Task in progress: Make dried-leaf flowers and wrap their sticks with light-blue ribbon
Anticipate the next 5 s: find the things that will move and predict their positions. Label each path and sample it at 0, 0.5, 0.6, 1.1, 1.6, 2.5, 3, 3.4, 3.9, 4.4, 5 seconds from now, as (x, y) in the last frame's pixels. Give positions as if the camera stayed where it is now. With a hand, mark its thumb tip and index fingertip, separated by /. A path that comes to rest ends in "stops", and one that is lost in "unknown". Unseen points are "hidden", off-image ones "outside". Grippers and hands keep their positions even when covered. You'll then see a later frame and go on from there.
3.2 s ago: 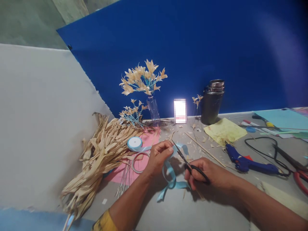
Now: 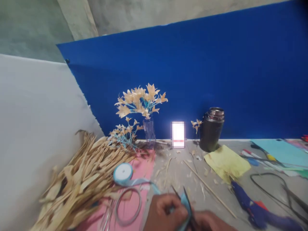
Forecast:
small black-handled scissors: (190, 212) (198, 219) (198, 217) (195, 225) (198, 226) (195, 212) (194, 211) (193, 213) (194, 217) (195, 221) (194, 221)
light-blue ribbon with its roll: (183, 205) (175, 210) (174, 207) (173, 211) (174, 216) (177, 211) (182, 216) (173, 207) (181, 218) (184, 219) (172, 215)
left hand: (189, 208)/(184, 218) (181, 200)/(180, 210) (178, 196)/(176, 207) (175, 203)/(170, 212) (181, 197)/(178, 205) (183, 198)/(175, 209) (189, 204)/(181, 216) (177, 193)/(169, 204) (187, 207)/(176, 217) (189, 213)/(177, 221) (174, 197)/(165, 203)
right hand: (184, 190)/(188, 197) outside outside outside outside (200, 217)/outside (205, 220)/outside (206, 226)/outside (210, 227)/outside outside (210, 230)/outside

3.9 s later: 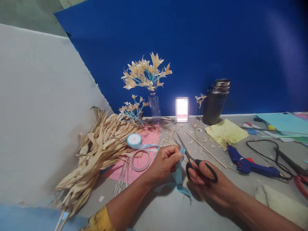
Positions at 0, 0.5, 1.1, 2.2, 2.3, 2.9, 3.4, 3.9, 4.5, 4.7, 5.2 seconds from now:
small black-handled scissors: (191, 159) (191, 160) (190, 161) (210, 145) (207, 146) (198, 154) (196, 154) (195, 150) (198, 155) (197, 154) (215, 139)
light-blue ribbon with its roll: (180, 160) (183, 161) (174, 158) (181, 158) (183, 156) (185, 155) (178, 156) (185, 156) (180, 168) (181, 174) (181, 161)
left hand: (185, 152)/(177, 162) (187, 156)/(178, 164) (175, 147)/(168, 154) (181, 150)/(176, 158) (184, 151)/(179, 160) (185, 151)/(183, 158) (170, 138)/(165, 144) (187, 153)/(185, 156) (159, 130)/(153, 137) (119, 116)/(118, 120) (176, 150)/(169, 144)
right hand: (201, 162)/(196, 180) (206, 168)/(193, 183) (201, 163)/(197, 184) (197, 159)/(195, 154) (193, 164)/(192, 151) (188, 167)/(192, 168) (187, 165)/(186, 159) (183, 163)/(189, 161) (189, 172)/(192, 166) (188, 168)/(191, 165) (200, 148)/(203, 148)

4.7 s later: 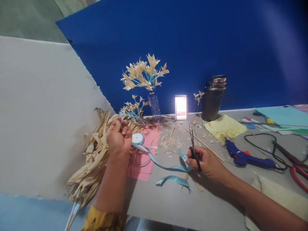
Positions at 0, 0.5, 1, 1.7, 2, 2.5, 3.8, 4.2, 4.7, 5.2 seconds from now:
small black-handled scissors: (193, 149) (211, 134) (212, 136) (214, 136) (211, 135) (191, 145) (201, 147) (191, 154) stops
light-blue ribbon with its roll: (179, 167) (178, 155) (191, 156) (191, 159) (181, 158) (181, 159) (181, 162) (177, 166) (168, 171) (171, 172)
short light-blue ribbon strip: hidden hidden hidden hidden (170, 137) (157, 139) stops
left hand: (120, 115)/(119, 119) (173, 144)/(167, 140) (188, 161)/(185, 158) (178, 151)/(178, 150) (176, 143)/(172, 144) (175, 150)/(180, 146) (176, 154)/(171, 158) (171, 161)/(167, 164) (152, 171)/(143, 174) (143, 174)/(137, 182)
right hand: (185, 162)/(189, 159) (196, 143)/(199, 142) (196, 146)/(200, 145) (198, 147)/(202, 146) (197, 146)/(197, 143) (188, 154)/(189, 154) (193, 164)/(192, 158) (188, 172)/(187, 164) (187, 174)/(188, 167) (185, 172)/(186, 164)

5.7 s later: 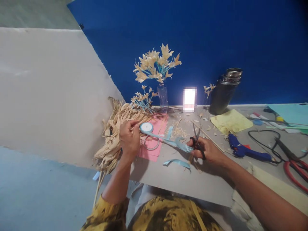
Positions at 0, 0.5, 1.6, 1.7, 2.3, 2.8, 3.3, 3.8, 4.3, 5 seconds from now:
small black-handled scissors: (197, 141) (199, 136) (189, 148) (189, 148) (190, 143) (190, 142) (191, 144) (192, 146) (191, 145) (212, 130)
light-blue ribbon with its roll: (181, 145) (183, 142) (177, 142) (178, 142) (181, 134) (183, 135) (185, 136) (183, 138) (182, 135) (187, 138)
left hand: (140, 125)/(142, 123) (178, 142)/(177, 142) (179, 137)/(184, 131) (181, 136)/(184, 135) (186, 129)/(182, 136) (186, 134)/(186, 135) (186, 135)/(184, 138) (185, 133)/(181, 138) (185, 135)/(180, 139) (189, 136)/(187, 139)
right hand: (191, 154)/(190, 147) (191, 147)/(191, 142) (189, 154)/(187, 162) (189, 154)/(187, 161) (188, 148)/(187, 154) (188, 148)/(185, 153) (190, 151)/(191, 157) (193, 149)/(196, 161) (196, 148)/(198, 163) (204, 137)/(199, 138)

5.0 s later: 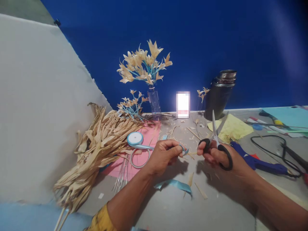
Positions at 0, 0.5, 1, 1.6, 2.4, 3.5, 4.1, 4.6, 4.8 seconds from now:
small black-handled scissors: (216, 139) (206, 143) (212, 140) (220, 140) hidden (179, 150) (177, 150) (175, 150) (174, 150)
light-blue ribbon with its roll: (184, 151) (184, 158) (188, 150) (197, 148) (171, 144) (166, 135) (170, 138) stops
left hand: (186, 149)/(184, 153) (163, 134)/(163, 130) (184, 155)/(184, 151) (185, 150)/(190, 154) (175, 139)/(176, 137) (166, 135)/(165, 140) (167, 140)/(165, 142) (172, 139)/(168, 143) (172, 139)/(167, 143)
right hand: (207, 149)/(199, 150) (194, 153)/(197, 153) (196, 147)/(202, 145) (201, 144)/(208, 147) unknown

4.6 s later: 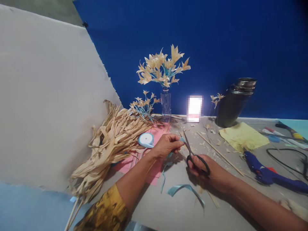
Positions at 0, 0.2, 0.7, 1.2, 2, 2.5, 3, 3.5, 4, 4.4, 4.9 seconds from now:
small black-handled scissors: (191, 153) (190, 154) (205, 141) (204, 148) (196, 148) (195, 147) (195, 152) (189, 143) (178, 130) stops
light-blue ribbon with its roll: (181, 140) (181, 140) (185, 147) (153, 124) (147, 140) stops
short light-blue ribbon strip: (178, 143) (178, 143) (178, 143) (178, 143) (189, 160) (190, 159) (190, 164) (173, 150) (188, 147) (195, 144) (197, 140)
left hand: (188, 143)/(181, 146) (188, 143)/(180, 146) (190, 146)/(187, 151) (149, 110)/(150, 110) (200, 147)/(203, 152) (198, 145)/(198, 149) (195, 144)/(193, 146) (181, 133)/(179, 134) (194, 145)/(192, 137) (193, 143)/(191, 148) (189, 142)/(187, 148)
right hand: (192, 156)/(196, 173) (192, 155)/(191, 172) (202, 145)/(204, 157) (195, 158)/(201, 160) (201, 161)/(194, 163) (200, 159)/(196, 164) (204, 168)/(198, 167) (193, 148)/(199, 151) (192, 145)/(196, 150) (204, 138)/(206, 144) (209, 133)/(210, 139)

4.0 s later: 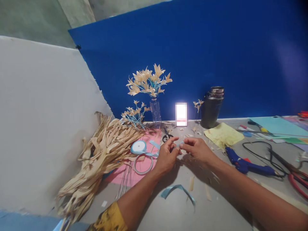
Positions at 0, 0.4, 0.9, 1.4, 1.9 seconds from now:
short light-blue ribbon strip: (177, 148) (183, 145) (184, 142) (172, 147) (180, 166)
left hand: (181, 146)/(180, 139) (179, 144)/(179, 149) (177, 143)/(176, 149) (180, 144)/(179, 147) (189, 158)/(188, 161)
right hand: (179, 145)/(184, 150) (188, 138)/(192, 144) (193, 134)/(195, 139) (178, 159)/(177, 162) (181, 150)/(182, 151)

